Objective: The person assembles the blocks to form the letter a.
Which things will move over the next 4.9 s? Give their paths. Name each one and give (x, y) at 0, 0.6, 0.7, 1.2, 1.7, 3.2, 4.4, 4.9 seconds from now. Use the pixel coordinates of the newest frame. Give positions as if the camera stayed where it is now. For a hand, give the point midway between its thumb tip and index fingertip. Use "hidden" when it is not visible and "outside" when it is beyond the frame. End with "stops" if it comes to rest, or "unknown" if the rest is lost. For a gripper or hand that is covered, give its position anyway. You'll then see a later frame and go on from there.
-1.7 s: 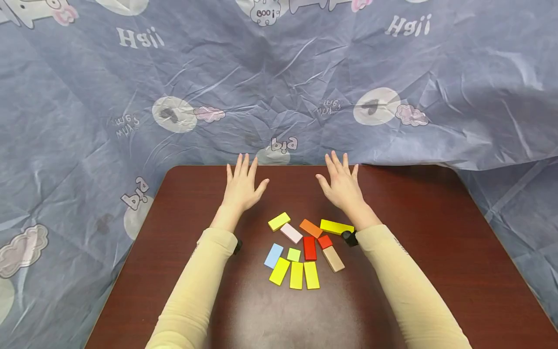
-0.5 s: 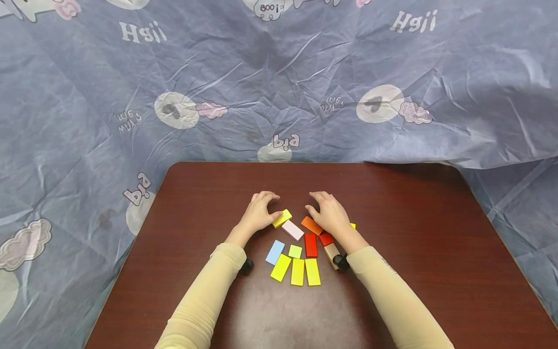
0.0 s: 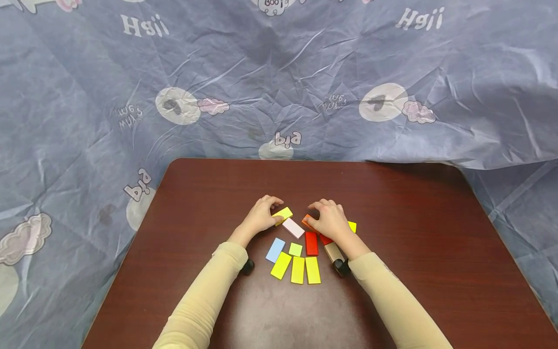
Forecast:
pale yellow block: (282, 215) (279, 209) (279, 206) (276, 200) stops
orange block: (310, 223) (311, 222) (311, 222) (311, 221) (311, 220) (311, 220) (298, 197) (298, 196)
left hand: (289, 211) (288, 208) (287, 206) (284, 200) stops
right hand: (313, 214) (313, 219) (313, 219) (314, 221) (315, 221) (317, 220) (305, 196) (304, 197)

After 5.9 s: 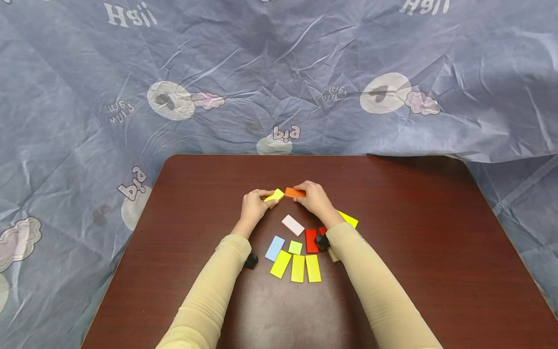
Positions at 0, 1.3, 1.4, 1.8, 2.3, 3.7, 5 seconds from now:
long yellow block: (347, 219) (347, 219) (347, 219) (339, 217) (333, 212) (314, 208) (313, 209)
right hand: (300, 193) (333, 193) (340, 200) (349, 216) (339, 213) (321, 208) (321, 209)

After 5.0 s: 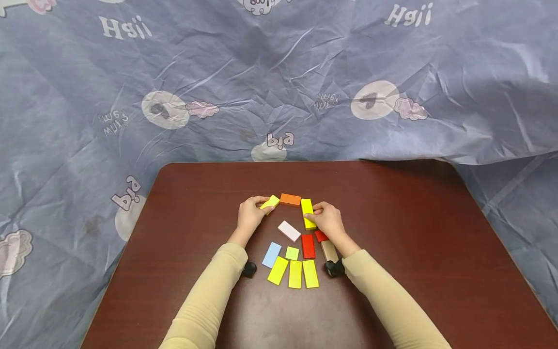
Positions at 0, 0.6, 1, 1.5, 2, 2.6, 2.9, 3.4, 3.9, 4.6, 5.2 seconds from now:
left hand: (278, 203) (277, 202) (277, 202) (277, 202) (277, 201) (293, 215) (297, 229) (295, 232) (299, 232) (301, 230) (280, 245)

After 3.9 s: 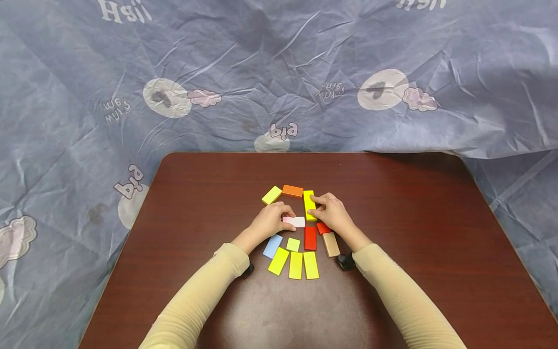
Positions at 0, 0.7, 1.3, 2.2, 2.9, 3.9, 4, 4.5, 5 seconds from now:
light blue block: (273, 246) (273, 246) (272, 245) (270, 231) (271, 230) (273, 222) stops
left hand: (301, 225) (303, 223) (282, 238) (278, 232) (279, 230) (280, 221) stops

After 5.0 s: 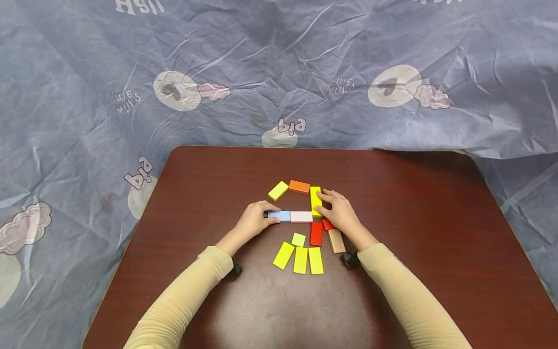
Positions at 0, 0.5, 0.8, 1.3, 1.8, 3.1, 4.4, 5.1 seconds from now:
right hand: (322, 200) (323, 200) (322, 200) (323, 200) (334, 209) (328, 227) (330, 225) (341, 241)

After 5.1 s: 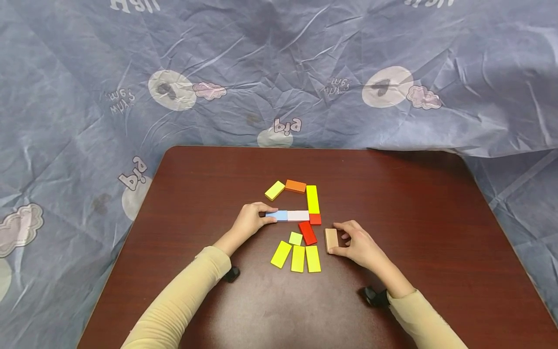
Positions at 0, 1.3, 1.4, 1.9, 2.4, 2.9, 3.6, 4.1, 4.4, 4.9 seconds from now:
natural wood block: (331, 240) (319, 236) stops
yellow rectangular block: (313, 259) (313, 259) (313, 259) (313, 259) (313, 259) (311, 257) (321, 265) (325, 262) stops
right hand: (338, 239) (325, 237) (325, 237) (324, 238) (326, 244) (318, 264) (330, 273) (335, 268) (334, 267) (324, 241)

